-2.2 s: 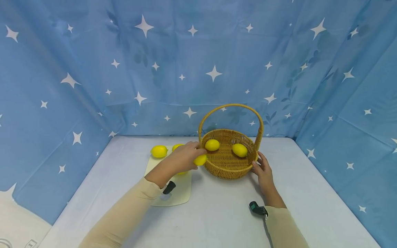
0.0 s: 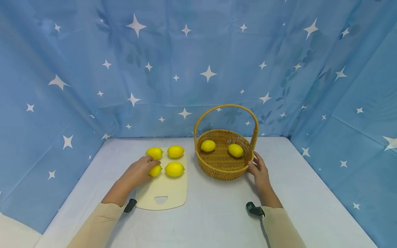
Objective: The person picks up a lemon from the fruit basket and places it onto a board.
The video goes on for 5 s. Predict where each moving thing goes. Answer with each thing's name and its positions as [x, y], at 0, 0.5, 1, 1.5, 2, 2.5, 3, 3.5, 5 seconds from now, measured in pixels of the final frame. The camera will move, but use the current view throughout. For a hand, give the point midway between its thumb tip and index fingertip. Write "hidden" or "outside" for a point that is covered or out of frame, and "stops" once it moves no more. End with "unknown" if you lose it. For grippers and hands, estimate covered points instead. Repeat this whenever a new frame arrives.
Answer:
left hand: [158, 171] [157, 173] [157, 173] [158, 170] [158, 173] [164, 169] [193, 165] [214, 163] [247, 154]

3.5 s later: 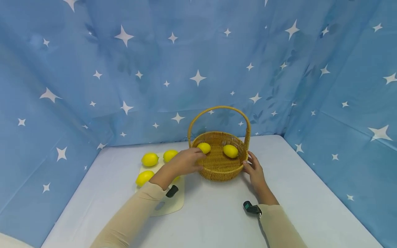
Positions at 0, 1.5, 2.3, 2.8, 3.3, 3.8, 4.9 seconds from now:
yellow lemon: [231, 151] [231, 151] [233, 151] [228, 154] [224, 158] [227, 151] [216, 158]
left hand: [209, 164] [241, 154] [240, 156] [233, 156] [233, 159] [232, 152] [220, 158]

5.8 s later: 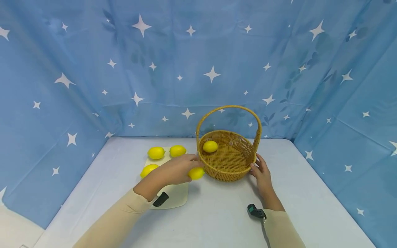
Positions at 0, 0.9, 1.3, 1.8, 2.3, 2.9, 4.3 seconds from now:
yellow lemon: [196, 173] [181, 187] [178, 189] [178, 190] [178, 188] [178, 189] [177, 192]
left hand: [199, 174] [185, 188] [181, 189] [180, 190] [185, 189] [184, 190] [218, 161]

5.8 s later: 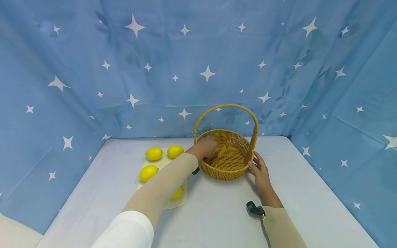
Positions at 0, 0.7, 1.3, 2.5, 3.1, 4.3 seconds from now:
yellow lemon: hidden [214, 154] [214, 155] [197, 160] [171, 173] [150, 190]
left hand: [219, 150] [220, 153] [220, 155] [202, 160] [175, 174] [153, 190]

